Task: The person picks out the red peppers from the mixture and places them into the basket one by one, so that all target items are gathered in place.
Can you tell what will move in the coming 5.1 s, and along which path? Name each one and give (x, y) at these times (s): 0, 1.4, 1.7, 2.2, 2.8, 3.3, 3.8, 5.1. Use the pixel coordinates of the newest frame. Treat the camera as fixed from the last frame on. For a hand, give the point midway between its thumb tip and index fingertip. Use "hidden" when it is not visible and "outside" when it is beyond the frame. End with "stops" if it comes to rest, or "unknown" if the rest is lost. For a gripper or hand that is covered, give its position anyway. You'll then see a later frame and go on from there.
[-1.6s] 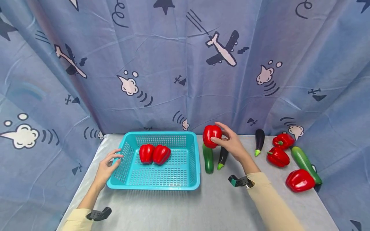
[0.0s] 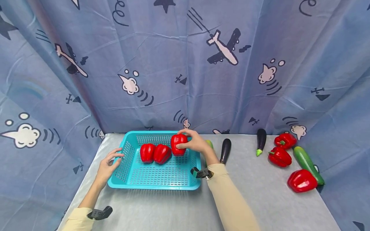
red bell pepper: (179, 145) (177, 148) (176, 149) (175, 150) (175, 151) (175, 152) (175, 154) (175, 155)
right hand: (184, 140) (182, 142) (181, 144) (181, 144) (181, 145) (181, 146) (181, 147) (179, 141)

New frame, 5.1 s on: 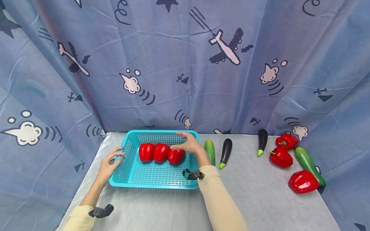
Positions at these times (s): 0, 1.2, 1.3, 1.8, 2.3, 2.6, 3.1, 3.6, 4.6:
right hand: (180, 140) (211, 137) (215, 137) (239, 148) (259, 158) (273, 161) (302, 167) (319, 169) (310, 173)

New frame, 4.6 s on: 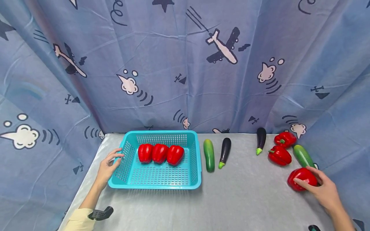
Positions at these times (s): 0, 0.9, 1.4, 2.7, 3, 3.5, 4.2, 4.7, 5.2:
red bell pepper: (302, 180) (300, 179) (301, 177) (264, 158) (249, 152) (225, 144) (197, 146) (180, 150) (165, 154)
right hand: (309, 170) (310, 170) (307, 172) (269, 153) (255, 147) (231, 141) (203, 143) (185, 146) (171, 149)

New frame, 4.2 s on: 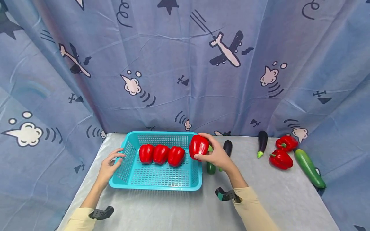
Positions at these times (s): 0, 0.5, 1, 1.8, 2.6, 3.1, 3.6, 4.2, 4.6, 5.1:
red bell pepper: (199, 148) (181, 151) (166, 155) (152, 159) (144, 162) (140, 169) (140, 169) (140, 173) stops
right hand: (204, 145) (186, 147) (172, 151) (156, 154) (149, 156) (146, 162) (146, 161) (144, 165) (145, 166) (146, 168)

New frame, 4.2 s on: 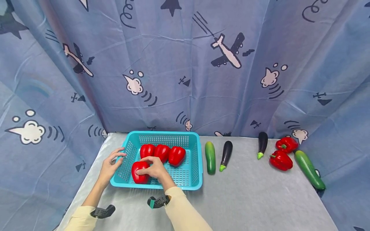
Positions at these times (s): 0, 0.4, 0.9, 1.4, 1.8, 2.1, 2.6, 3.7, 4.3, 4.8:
right hand: (145, 164) (146, 165) (147, 168) (146, 167) (147, 167) (147, 167) (149, 167) (169, 153) (192, 153) (219, 155)

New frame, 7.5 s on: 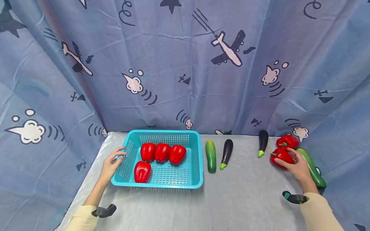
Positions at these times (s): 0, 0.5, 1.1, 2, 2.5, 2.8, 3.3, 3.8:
red bell pepper: (282, 158) (282, 160) (278, 159) (255, 162) (246, 160) (238, 159) (231, 156) (216, 157)
right hand: (289, 153) (289, 154) (285, 151) (264, 152) (254, 153) (245, 156) (236, 156) (223, 156)

